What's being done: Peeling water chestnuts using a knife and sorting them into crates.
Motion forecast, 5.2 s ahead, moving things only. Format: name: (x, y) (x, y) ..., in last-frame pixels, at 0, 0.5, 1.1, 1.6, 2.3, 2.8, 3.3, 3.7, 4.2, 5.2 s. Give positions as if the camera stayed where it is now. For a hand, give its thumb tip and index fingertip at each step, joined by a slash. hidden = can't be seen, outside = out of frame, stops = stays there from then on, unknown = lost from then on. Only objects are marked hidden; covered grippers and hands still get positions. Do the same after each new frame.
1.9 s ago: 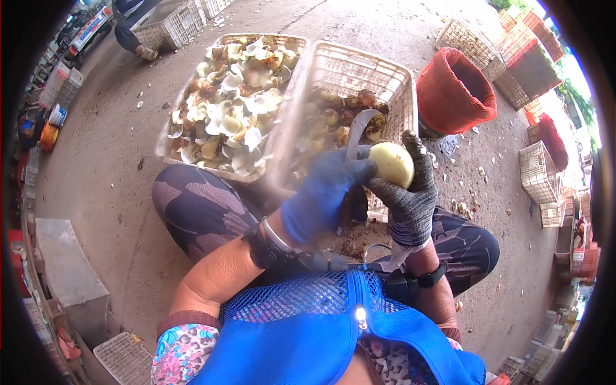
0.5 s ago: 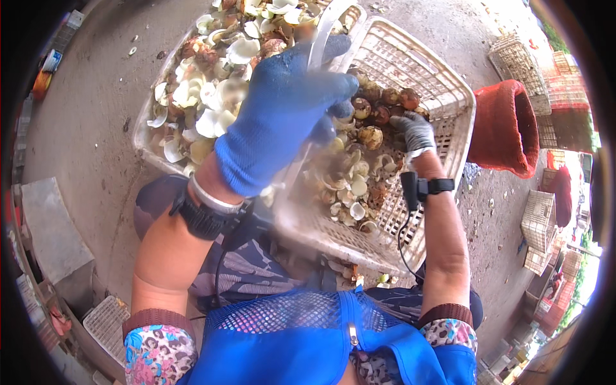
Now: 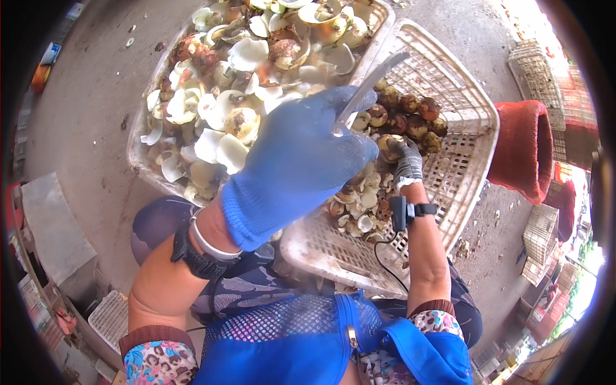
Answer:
curved peeling knife: (368, 85) (457, 261) (442, 273) (431, 281) (407, 309) (403, 291) (394, 284) (386, 279) (409, 271) (416, 254)
yellowish round bulb: (390, 147) outside outside hidden outside outside outside outside outside outside
left hand: (364, 147)/(354, 110) (421, 311)/(474, 238) (392, 266)/(439, 249) (405, 311)/(447, 282) (369, 298)/(405, 292) (383, 278)/(409, 273) (371, 282)/(413, 274) (349, 291)/(373, 269) (380, 292)/(389, 268) (394, 274)/(410, 241)
right hand: (389, 138)/(390, 132) (438, 336)/(488, 228) (422, 351)/(465, 280) (421, 345)/(484, 285) (410, 329)/(434, 308) (408, 317)/(420, 285) (397, 335)/(398, 284) (397, 327)/(411, 285) (401, 305)/(400, 263) (431, 310)/(448, 273)

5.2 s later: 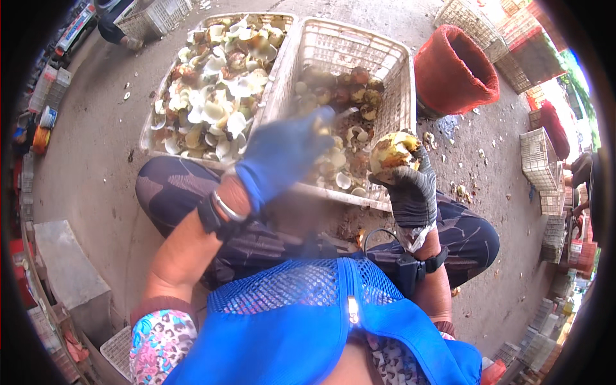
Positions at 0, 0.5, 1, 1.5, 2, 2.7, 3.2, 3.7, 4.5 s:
curved peeling knife: (342, 116) (335, 112) (329, 109) (300, 97) (331, 104) (353, 88) (360, 105) (367, 124) (343, 123)
yellowish round bulb: (395, 157) (410, 141) (384, 152) (375, 155) (377, 162) (365, 171) (359, 183) (391, 155) (392, 158)
left hand: (332, 138)/(333, 112) (333, 175)/(340, 155) (329, 146)/(322, 147) (319, 140)/(327, 123) (322, 136)/(327, 116) (350, 119)/(350, 110) (343, 135)/(346, 126) (363, 164)/(368, 132) (335, 155)/(335, 147)
right hand: (397, 169)/(398, 139) (394, 207)/(394, 187) (394, 207)/(389, 181) (406, 157)/(370, 141) (392, 165)/(370, 153) (356, 187)/(365, 139) (354, 194)/(375, 133) (394, 212)/(390, 191) (398, 221)/(393, 203)

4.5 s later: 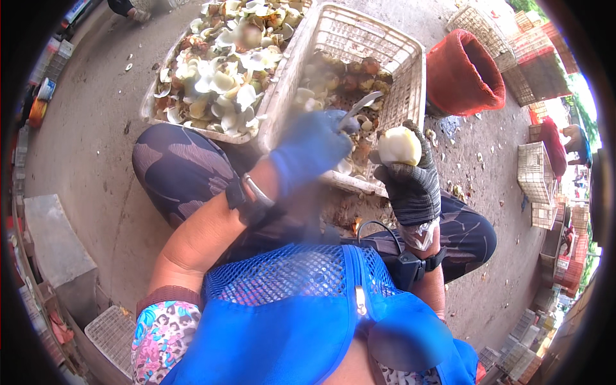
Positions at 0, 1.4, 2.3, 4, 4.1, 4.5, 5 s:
curved peeling knife: (356, 108) hidden hidden (300, 38) (305, 39) (336, 69) (367, 130)
yellowish round bulb: (399, 148) (391, 159) (379, 164) hidden hidden hidden hidden
reddish-brown round bulb: hidden hidden hidden (326, 127) (329, 125) (349, 82) (394, 108)
left hand: (346, 138)/(345, 130) (340, 140)/(341, 118) (328, 135)/(325, 127) (290, 61)/(290, 47) (294, 61)/(292, 49) (346, 96)/(349, 68) (325, 138)/(348, 98)
right hand: (400, 211)/(396, 192) (374, 168)/(421, 122) (386, 168)/(382, 138) (324, 132)/(328, 126) (329, 138)/(331, 131) (364, 78)/(353, 66) (385, 124)/(400, 75)

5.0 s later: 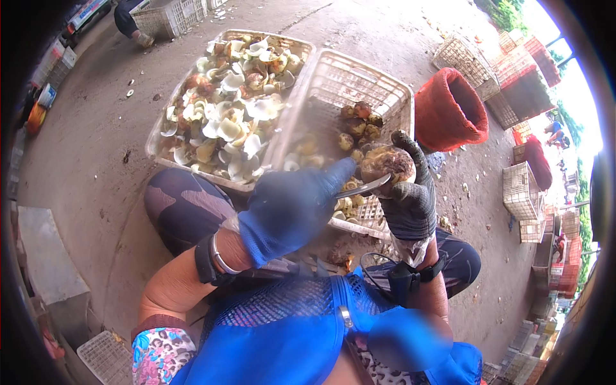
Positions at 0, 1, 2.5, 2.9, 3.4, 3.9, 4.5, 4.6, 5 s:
curved peeling knife: (364, 188) hidden (377, 200) (336, 149) (377, 173) (368, 200) (355, 210) (359, 208) (377, 200)
reddish-brown round bulb: (387, 168) (379, 198) (382, 189) (388, 193) (390, 192) (387, 198) (379, 213) (380, 214) (376, 205)
left hand: (328, 194)/(349, 160) (339, 199)/(362, 174) (346, 198)/(352, 177) (328, 188)/(333, 174) (355, 194)/(371, 172) (342, 199)/(358, 182) (344, 206)/(361, 186) (343, 213)/(366, 190) (362, 202)/(367, 180)
right hand: (380, 186)/(393, 135) (405, 204)/(371, 184) (385, 240)/(378, 223) (381, 231)/(379, 207) (391, 232)/(386, 201) (397, 220)/(380, 196) (393, 216)/(375, 186) (380, 222)/(376, 186) (385, 215)/(374, 205)

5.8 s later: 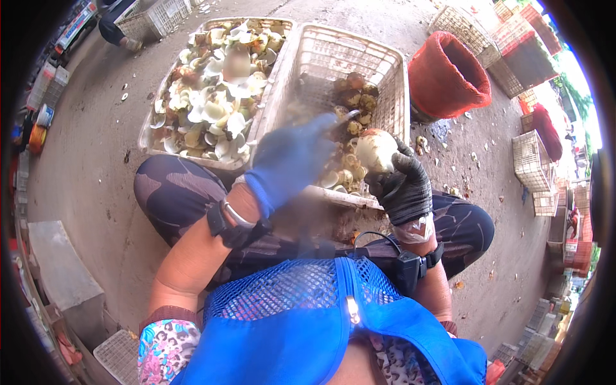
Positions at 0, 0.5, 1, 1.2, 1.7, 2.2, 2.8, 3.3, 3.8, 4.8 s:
curved peeling knife: (345, 118) (338, 123) (333, 126) (340, 116) (309, 105) (302, 98) (329, 104) (349, 118) (288, 71) (243, 53)
reddish-brown round bulb: (376, 151) (391, 148) (373, 149) (369, 150) (343, 141) (350, 151) (368, 146) (378, 156) (498, 61) hidden
left hand: (328, 144)/(335, 117) (327, 174)/(336, 142) (324, 154)/(328, 144) (346, 147)/(337, 123) (332, 144)/(330, 144) (327, 130)/(325, 107) (359, 153)/(366, 131) (356, 151)/(357, 115) (305, 103)/(304, 92) (258, 63)/(268, 63)
right hand: (385, 173)/(388, 147) (380, 164)/(375, 149) (386, 162)/(366, 150) (397, 154)/(372, 139) (363, 166)/(361, 126) (343, 159)/(346, 124) (352, 176)/(376, 115) (362, 178)/(386, 118) (504, 69)/(525, 59) (312, 109)/(314, 108)

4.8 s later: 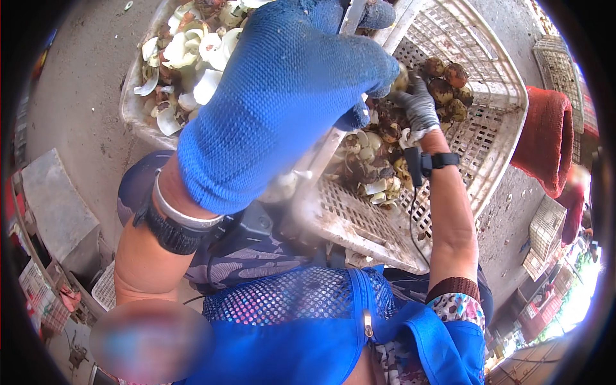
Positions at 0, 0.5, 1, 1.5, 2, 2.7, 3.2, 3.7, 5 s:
curved peeling knife: (354, 13) (408, 56) (450, 296) (409, 203) (461, 308) (464, 291) (434, 318) (427, 279) (420, 279)
dark brown round bulb: hidden hidden (457, 299) (461, 328) (463, 304) (463, 305) (452, 313) (433, 312) (427, 295)
left hand: (387, 69)/(403, 67) (402, 124)/(411, 71) (421, 305)/(485, 296) (360, 208)/(400, 181) (427, 290)/(469, 280) (438, 304)/(494, 297) (396, 307)/(442, 307) (400, 268)/(441, 267) (401, 295)/(431, 269)
right hand: (393, 89)/(393, 83) (395, 127)/(400, 119) (441, 326)/(489, 228) (428, 342)/(516, 291) (429, 321)/(515, 272) (427, 317)/(505, 275) (420, 337)/(491, 277) (410, 332)/(468, 274) (421, 321)/(449, 250)

